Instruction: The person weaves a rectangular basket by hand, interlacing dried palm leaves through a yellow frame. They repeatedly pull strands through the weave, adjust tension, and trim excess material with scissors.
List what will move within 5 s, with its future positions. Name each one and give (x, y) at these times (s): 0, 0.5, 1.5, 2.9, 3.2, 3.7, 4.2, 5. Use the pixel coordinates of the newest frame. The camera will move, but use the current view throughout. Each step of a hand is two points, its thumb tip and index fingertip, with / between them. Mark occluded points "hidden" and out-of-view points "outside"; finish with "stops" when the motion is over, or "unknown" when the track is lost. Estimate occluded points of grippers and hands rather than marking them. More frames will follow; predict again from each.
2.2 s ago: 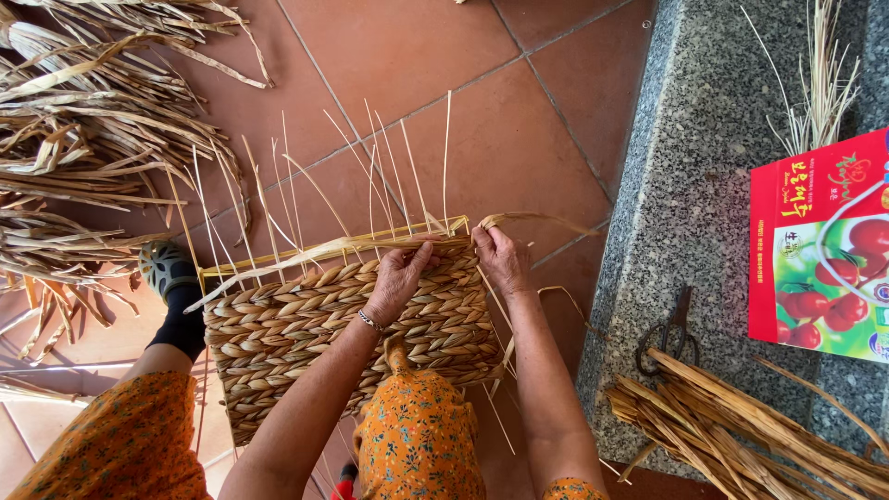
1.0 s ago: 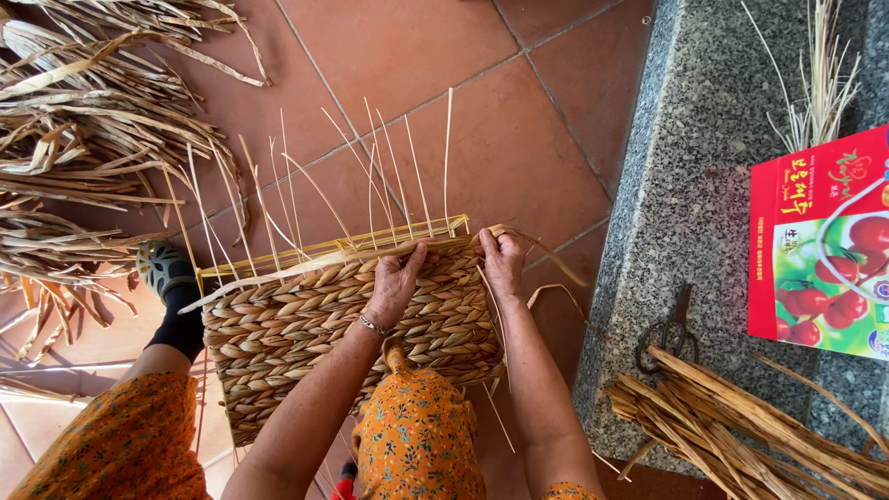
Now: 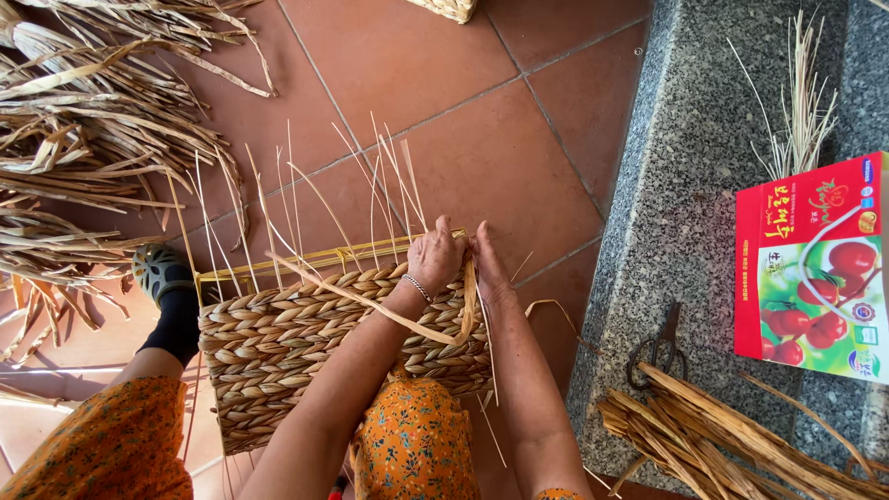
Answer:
long dried leaf strand: (375, 306) (385, 350) (370, 274) (410, 165) (410, 165) (443, 174) (353, 224) (275, 282)
dried leaf strand: (410, 174) (386, 197) (341, 242) (466, 223) hidden hidden hidden (418, 255)
left hand: (460, 238)/(444, 227) (462, 284)/(471, 276) (358, 284)/(369, 295) (430, 259)/(437, 227) (444, 262)/(436, 238) (456, 263)/(453, 249) (380, 306)/(383, 284) (396, 291)/(396, 279)
right hand: (482, 208)/(448, 234) (465, 240)/(469, 243) (466, 243)/(468, 237) (456, 243)/(450, 238) (456, 242)/(458, 241) (468, 246)/(465, 238) (458, 233)/(463, 236) (456, 231)/(447, 228)

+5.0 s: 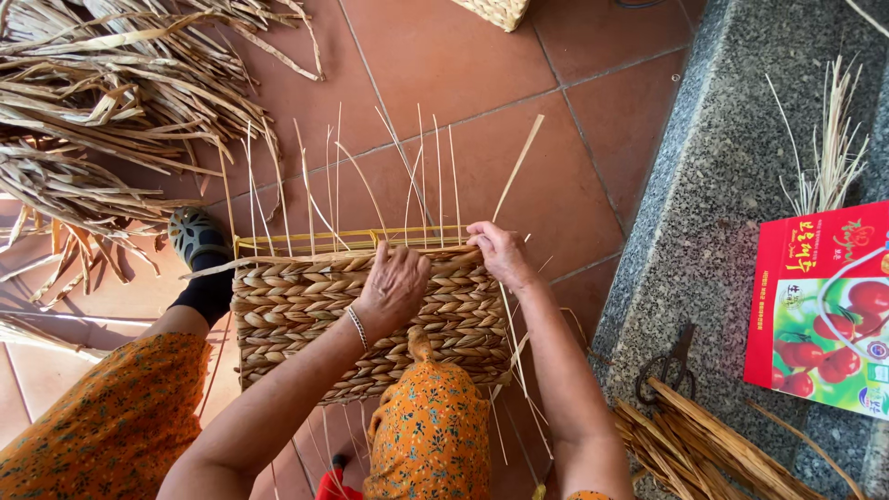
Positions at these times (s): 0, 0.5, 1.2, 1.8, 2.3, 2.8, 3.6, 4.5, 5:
long dried leaf strand: (299, 258) (304, 269) (306, 258) (316, 267) (290, 292) (299, 291) (334, 211) (359, 180) (284, 306)
dried leaf strand: (438, 250) (444, 179) (429, 187) (441, 258) (433, 278) (444, 269) hidden (423, 253) (424, 278)
left hand: (414, 282)/(415, 270) (450, 276)/(442, 259) (447, 240)/(441, 245) (454, 262)/(455, 255) (401, 270)/(402, 271) (439, 285)/(430, 271) (443, 227)/(436, 219) (391, 258)/(397, 252) (389, 276)/(381, 252)
right hand: (477, 231)/(469, 226) (476, 242)/(478, 238) (472, 242)/(473, 236) (464, 241)/(461, 239) (458, 236)/(468, 238) (453, 234)/(446, 233) (459, 243)/(454, 237) (444, 240)/(450, 239) (444, 238)/(454, 223)

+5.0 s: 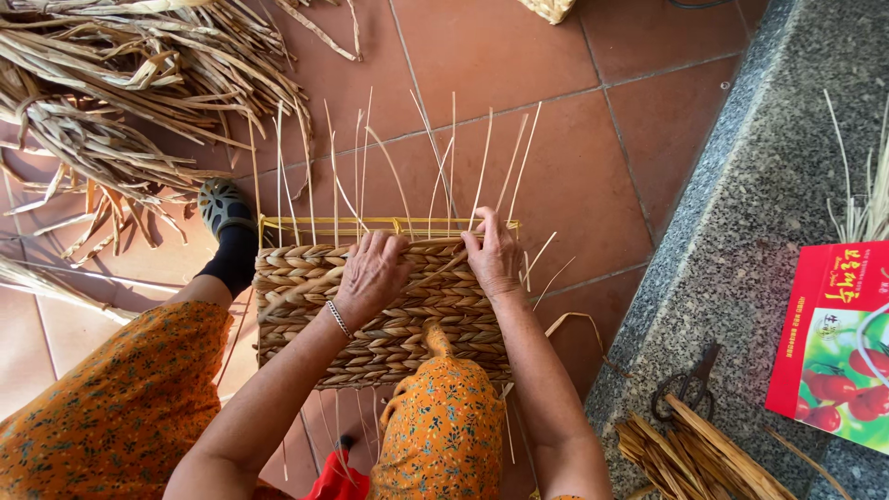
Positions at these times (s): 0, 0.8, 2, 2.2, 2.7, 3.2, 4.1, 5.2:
woven basket with yellow frame: (389, 304) (391, 303) (388, 307) (383, 306) (356, 281) (353, 260) (376, 250) (396, 281)
long dried leaf strand: (306, 286) (309, 275) (408, 320) (412, 306) (429, 283) stops
dried leaf strand: (442, 269) (428, 221) (423, 248) (418, 247) (388, 227) hidden hidden hidden
long dried leaf strand: hidden hidden hidden hidden hidden hidden (624, 348) (642, 304)
left hand: (407, 265)/(402, 240) (431, 241)/(436, 235) (402, 259)/(393, 260) (395, 252)/(382, 250) (359, 225)/(336, 228) (304, 239)/(284, 206) (291, 239)/(288, 222) unknown
right hand: (466, 231)/(477, 217) (465, 240)/(461, 235) (448, 231)/(451, 238) (448, 226)/(452, 232) (562, 303)/(562, 299) (501, 338)/(511, 338) (618, 394)/(628, 394) (632, 329)/(659, 326)

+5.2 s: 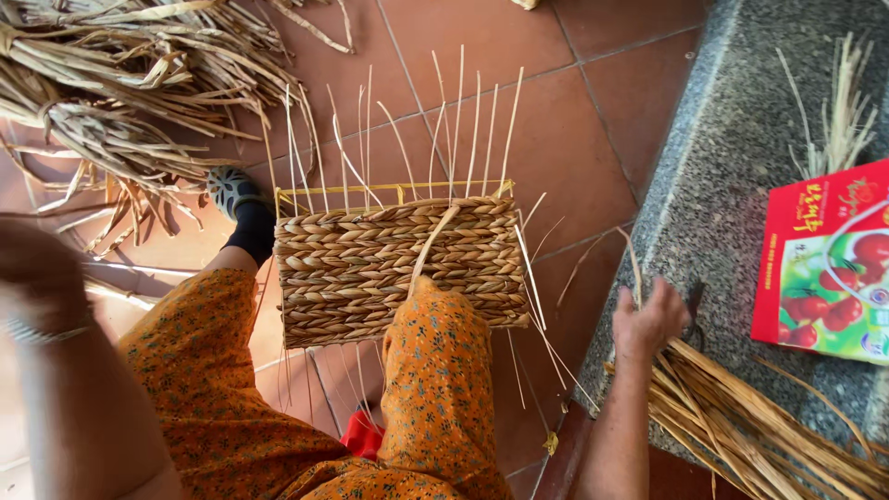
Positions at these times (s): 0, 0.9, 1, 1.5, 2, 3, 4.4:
woven basket with yellow frame: (400, 264) (402, 289) (402, 288) (402, 288) (407, 290) (408, 290) (411, 283)
long dried leaf strand: (431, 243) (431, 243) (431, 243) (431, 243) (368, 264) (396, 189) (305, 158)
long dried leaf strand: (633, 264) (321, 245) (323, 244) (321, 244) (300, 248) (281, 256) (303, 206)
right hand: (626, 288)/(651, 282) (469, 219)/(468, 211) (470, 221)/(469, 214) (462, 209)/(466, 195) (456, 219)/(448, 209) (444, 220)/(442, 217) (438, 217)/(437, 212)

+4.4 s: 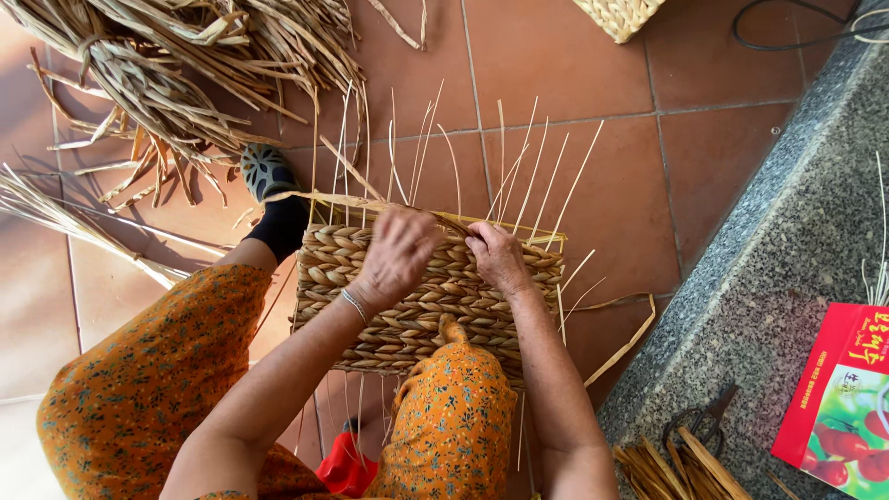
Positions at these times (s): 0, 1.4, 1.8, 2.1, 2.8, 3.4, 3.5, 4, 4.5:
long dried leaf strand: (354, 169) (337, 186) (310, 230) (274, 239) (302, 214) (429, 129) (431, 139) (504, 166) (523, 190)
long dried leaf strand: (333, 199) (445, 254) (444, 255) (429, 251) (423, 254) (328, 218) stops
left hand: (418, 248)/(436, 231) (425, 236)/(431, 223) (418, 250)/(416, 247) (357, 249)/(347, 228) (388, 265)/(389, 243) (441, 230)/(440, 230) (439, 231)/(433, 235) (441, 228)/(441, 221) (446, 224)/(444, 224)
right hand: (468, 237)/(469, 232) (462, 233)/(464, 231) (465, 223)/(474, 226) (462, 220)/(465, 219) (463, 223)/(456, 218) (455, 211)/(457, 209) (447, 212)/(451, 207) (440, 254)/(441, 231) (459, 234)/(468, 214)

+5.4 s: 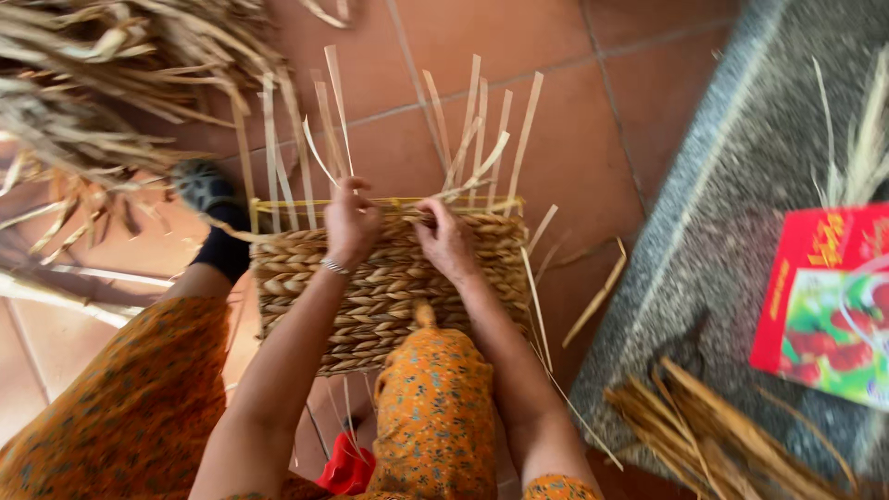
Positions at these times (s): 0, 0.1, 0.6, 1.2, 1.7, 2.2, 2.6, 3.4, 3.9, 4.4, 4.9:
woven basket with yellow frame: (389, 285) (380, 283) (369, 278) (400, 283) (406, 281) (412, 277) stops
long dried leaf strand: (472, 178) (472, 178) (474, 168) (477, 170) (458, 153) stops
long dried leaf strand: (257, 237) (257, 241) (245, 238) (320, 221) (313, 204) (309, 180) (317, 177) (305, 194) (246, 192) (249, 238) (264, 238)
left hand: (370, 204)/(365, 187) (357, 210)/(350, 191) (339, 200)/(339, 208) (255, 202)/(267, 200) (301, 239)/(304, 236) (386, 232)/(383, 221) (396, 196)/(388, 204) (377, 222)/(391, 227) (333, 232)/(334, 226) (352, 281)/(345, 262) (361, 229)/(367, 214)
right hand: (412, 219)/(414, 203) (405, 217)/(411, 203) (392, 213)/(399, 204) (413, 221)/(412, 207) (407, 231)/(395, 213) (407, 215)/(409, 204) (410, 213)/(406, 205) (399, 212)/(398, 209) (402, 207)/(405, 210) (398, 199)/(386, 193) (399, 213)/(397, 211)

